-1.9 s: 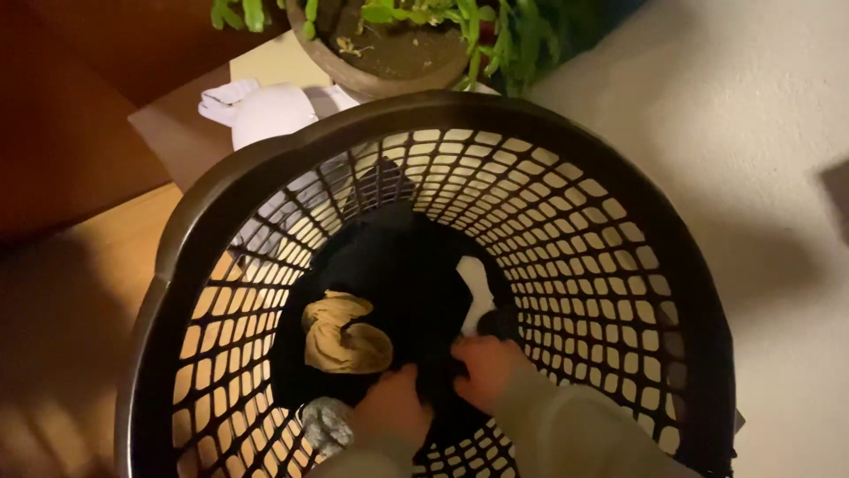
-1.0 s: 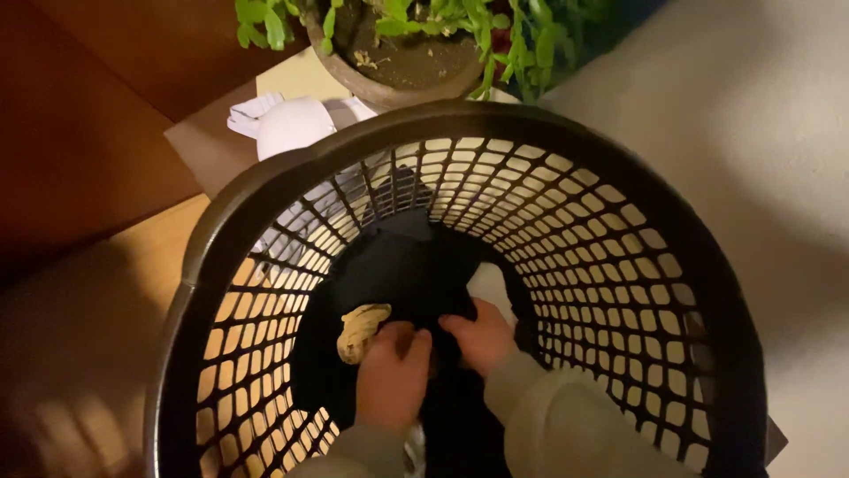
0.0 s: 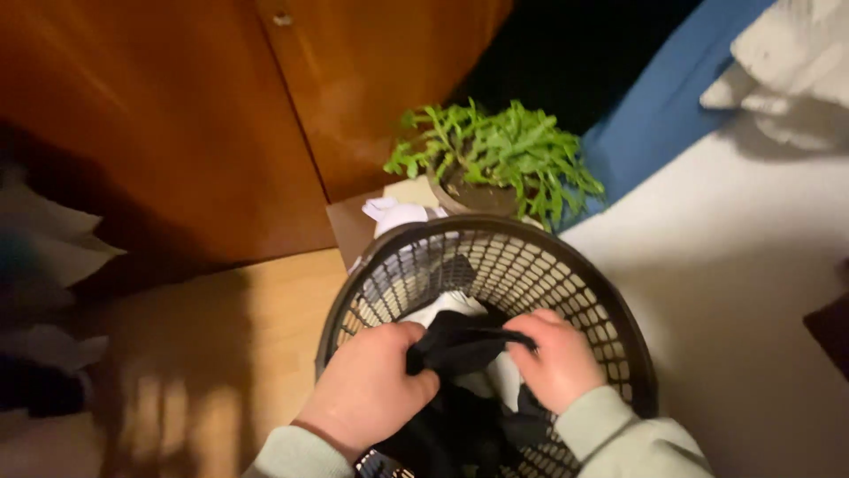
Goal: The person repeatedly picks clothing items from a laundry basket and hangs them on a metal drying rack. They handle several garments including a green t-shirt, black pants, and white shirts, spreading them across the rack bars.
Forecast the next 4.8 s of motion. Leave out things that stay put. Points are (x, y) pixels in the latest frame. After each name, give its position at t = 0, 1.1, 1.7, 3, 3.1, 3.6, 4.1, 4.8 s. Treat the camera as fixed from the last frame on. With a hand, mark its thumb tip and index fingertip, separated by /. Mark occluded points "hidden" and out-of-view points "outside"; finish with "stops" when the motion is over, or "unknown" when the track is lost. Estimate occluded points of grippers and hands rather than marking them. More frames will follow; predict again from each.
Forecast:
black pants: (458, 392) outside hidden hidden hidden hidden hidden hidden
right hand: (514, 342)/(505, 329) (287, 450)/(276, 403) unknown

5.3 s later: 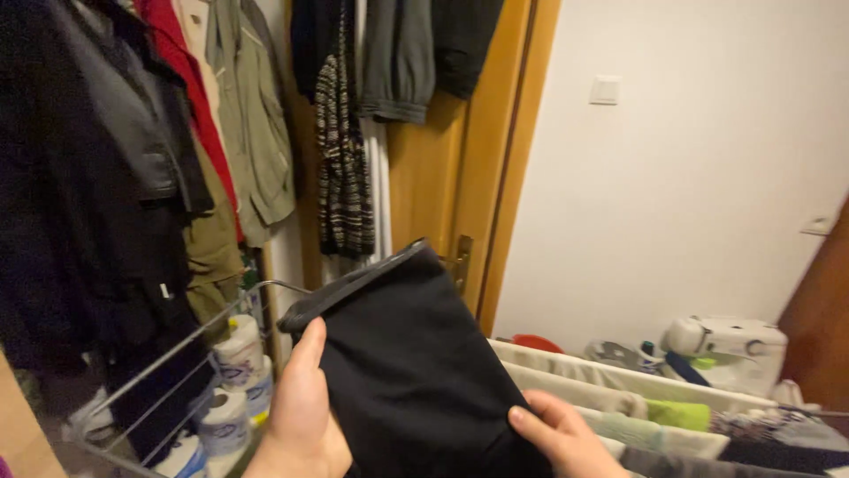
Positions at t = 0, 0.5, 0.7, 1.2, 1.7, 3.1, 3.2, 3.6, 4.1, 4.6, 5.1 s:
black pants: (418, 378) (419, 416) (420, 440) outside outside (438, 449) stops
left hand: (329, 317)/(388, 303) (309, 384)/(308, 376) (313, 409)/(316, 395) (322, 424)/(323, 382) (359, 404)/(349, 421) outside outside outside outside unknown
right hand: (511, 414)/(511, 417) (455, 375)/(472, 383) (441, 387)/(457, 391) (416, 403)/(419, 389) (409, 448)/(410, 414) outside outside outside unknown

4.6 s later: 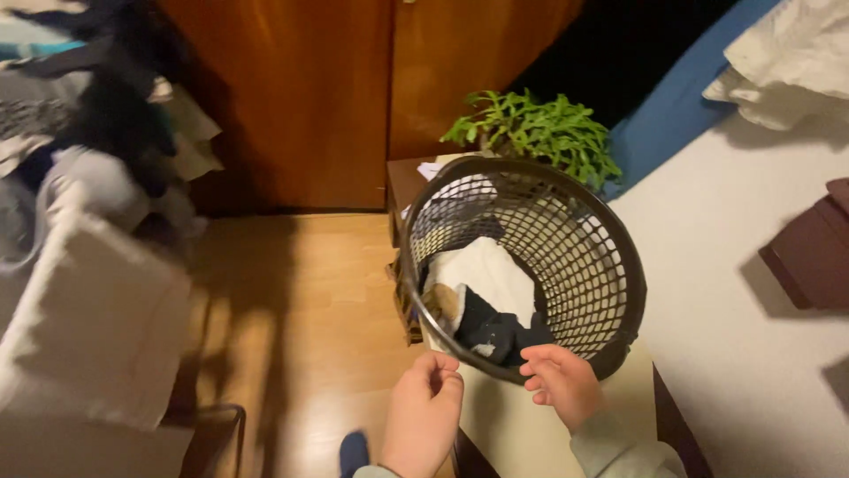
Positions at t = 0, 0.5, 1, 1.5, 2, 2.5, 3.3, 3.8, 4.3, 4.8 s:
white garment with lace trim: (486, 276) (486, 276) (490, 279) (494, 276) (525, 259) (544, 271) (484, 263) outside hidden hidden
left hand: (449, 375)/(456, 371) (472, 274)/(474, 275) (460, 282)/(463, 272) (471, 270)/(464, 269) (493, 233)/(491, 246) (523, 208)/(523, 225) (399, 208)/(415, 228) outside unknown
right hand: (535, 361)/(521, 359) (546, 304)/(541, 304) (528, 315)/(545, 317) (509, 306)/(524, 315) (565, 273)/(567, 281) (591, 270)/(589, 262) (554, 183)/(544, 170) outside unknown

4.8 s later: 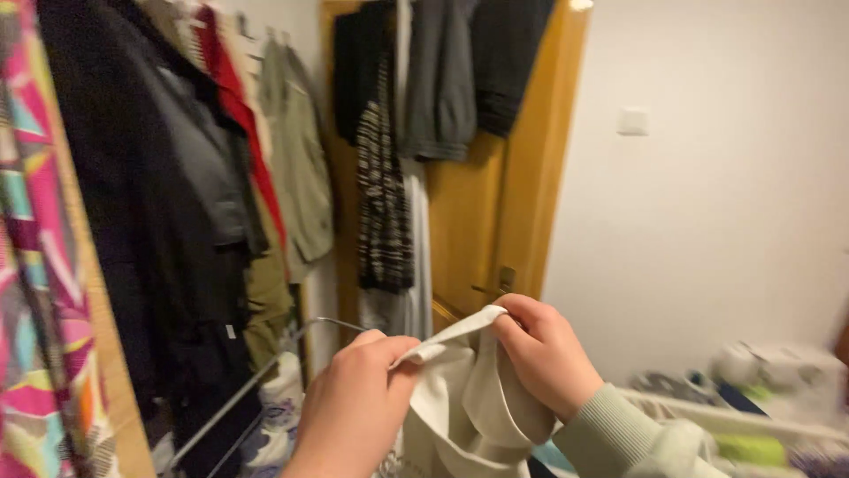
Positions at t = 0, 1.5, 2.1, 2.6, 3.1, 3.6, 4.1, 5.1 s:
white garment with lace trim: (471, 398) (294, 406) (294, 381) (317, 372) (312, 387) (292, 366) (299, 416) outside
left hand: (413, 367)/(422, 363) (239, 354)/(237, 375) (303, 343)/(294, 360) (317, 394)/(313, 392) (217, 454)/(223, 448) (210, 397)/(209, 394) (240, 452)/(232, 449) unknown
right hand: (496, 317)/(504, 339) (349, 422)/(347, 419) (325, 382)/(301, 366) (327, 320)/(317, 320) (372, 288)/(374, 298) (360, 285)/(345, 271) (342, 345)/(344, 346) (346, 390)/(350, 383)

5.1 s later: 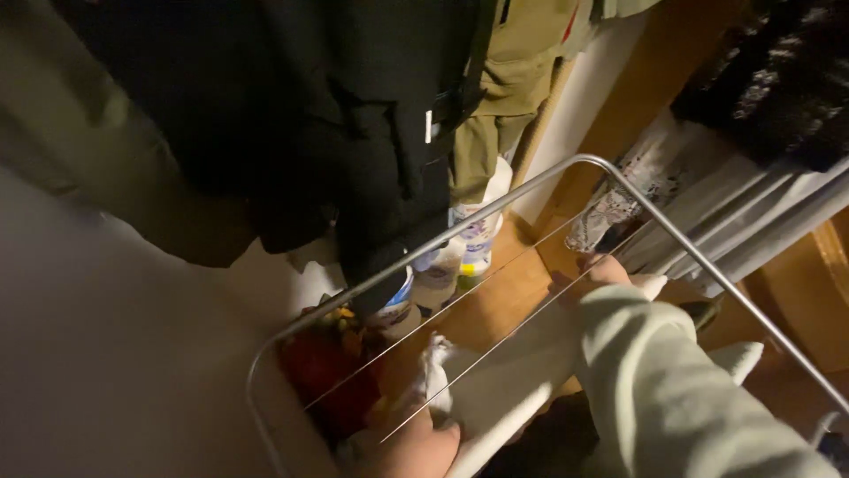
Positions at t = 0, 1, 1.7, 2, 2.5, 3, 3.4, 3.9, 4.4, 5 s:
white garment with lace trim: (511, 378) (540, 401) (545, 377) (547, 370) (560, 408) (560, 408) (560, 408) hidden hidden hidden
right hand: (574, 277)/(583, 270) (674, 306)/(669, 288) (669, 251)/(664, 239) (660, 238)/(662, 236) (726, 321)/(715, 317) outside outside unknown

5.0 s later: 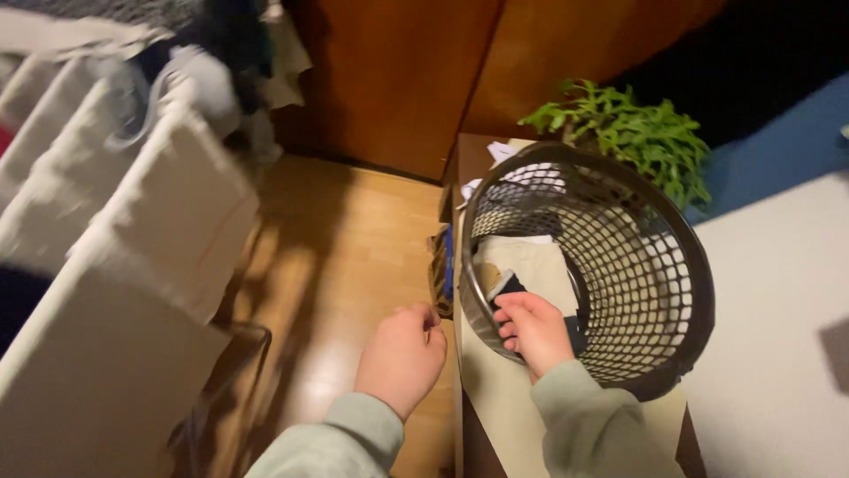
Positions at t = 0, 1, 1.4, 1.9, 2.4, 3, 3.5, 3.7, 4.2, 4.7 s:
cream shirt: (531, 270) (531, 270) (536, 270) (556, 262) (605, 247) (662, 245) outside outside hidden hidden
left hand: (432, 332)/(435, 334) (510, 260)/(502, 263) (507, 271)/(498, 261) (536, 255)/(523, 260) (584, 220)/(588, 231) (704, 215)/(695, 227) outside outside unknown
right hand: (507, 310)/(495, 305) (577, 314)/(585, 319) (562, 301)/(574, 302) (576, 280)/(575, 287) (631, 263)/(628, 275) (649, 279)/(648, 278) (799, 382)/(788, 374) outside outside unknown

